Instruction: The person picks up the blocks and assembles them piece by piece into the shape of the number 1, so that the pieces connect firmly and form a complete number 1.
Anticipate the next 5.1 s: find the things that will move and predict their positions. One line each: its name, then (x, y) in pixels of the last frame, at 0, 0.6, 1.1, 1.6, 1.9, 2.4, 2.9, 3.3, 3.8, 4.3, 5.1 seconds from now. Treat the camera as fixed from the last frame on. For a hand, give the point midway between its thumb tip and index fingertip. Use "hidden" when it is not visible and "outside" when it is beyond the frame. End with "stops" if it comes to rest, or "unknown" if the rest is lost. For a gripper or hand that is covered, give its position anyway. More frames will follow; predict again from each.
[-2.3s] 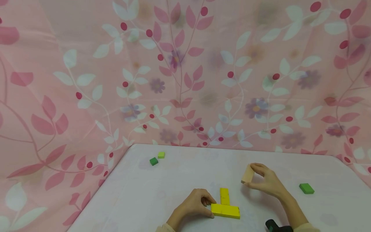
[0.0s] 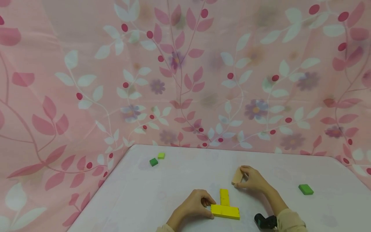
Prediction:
plain wooden rectangular block: (237, 177) (233, 174) (230, 173) (226, 173) (224, 174) (223, 176) (222, 178) stops
right hand: (237, 178) (232, 176) (229, 174) (224, 174) (221, 175) (220, 177) (220, 179) (220, 179) (219, 179) (216, 180) (216, 179)

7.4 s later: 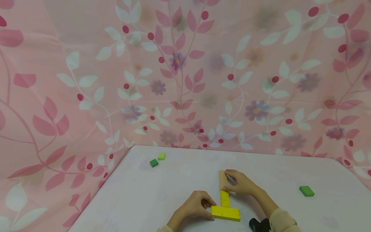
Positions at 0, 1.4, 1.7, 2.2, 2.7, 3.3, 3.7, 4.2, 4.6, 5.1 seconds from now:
right hand: (223, 182) (248, 191) (254, 194) (265, 197) (272, 200) (282, 199) (291, 197) (301, 194) stops

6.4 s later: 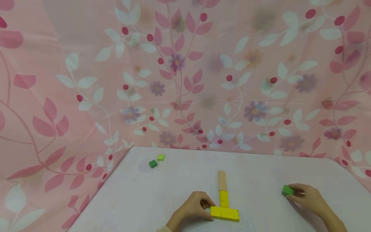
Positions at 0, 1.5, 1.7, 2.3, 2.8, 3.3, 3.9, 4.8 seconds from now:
green rectangular block: (288, 191) (267, 179) (264, 178) (257, 175) (252, 172) (248, 170) (244, 168) (233, 165)
right hand: (288, 193) (267, 182) (264, 180) (258, 178) (253, 175) (249, 172) (244, 169) (233, 167)

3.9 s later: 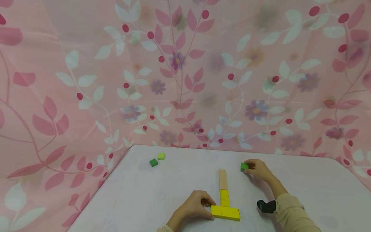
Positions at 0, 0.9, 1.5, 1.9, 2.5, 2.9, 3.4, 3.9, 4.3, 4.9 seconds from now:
green rectangular block: (245, 167) (234, 165) (229, 165) (227, 165) (223, 166) stops
left hand: (215, 213) (214, 213) (214, 213) (214, 213) (214, 213) (215, 213) (214, 213) (213, 208) (202, 198) (185, 191)
right hand: (245, 169) (234, 166) (228, 166) (227, 166) stops

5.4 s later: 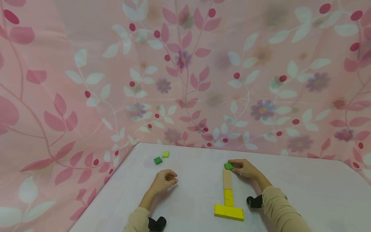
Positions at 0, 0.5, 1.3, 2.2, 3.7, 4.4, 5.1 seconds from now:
dark green cube block: (158, 160) (158, 160) (158, 160) (158, 160) (167, 165) (174, 166) (184, 166)
left hand: (175, 180) (160, 168) (153, 164) (155, 162) (164, 168) (171, 169) (181, 169)

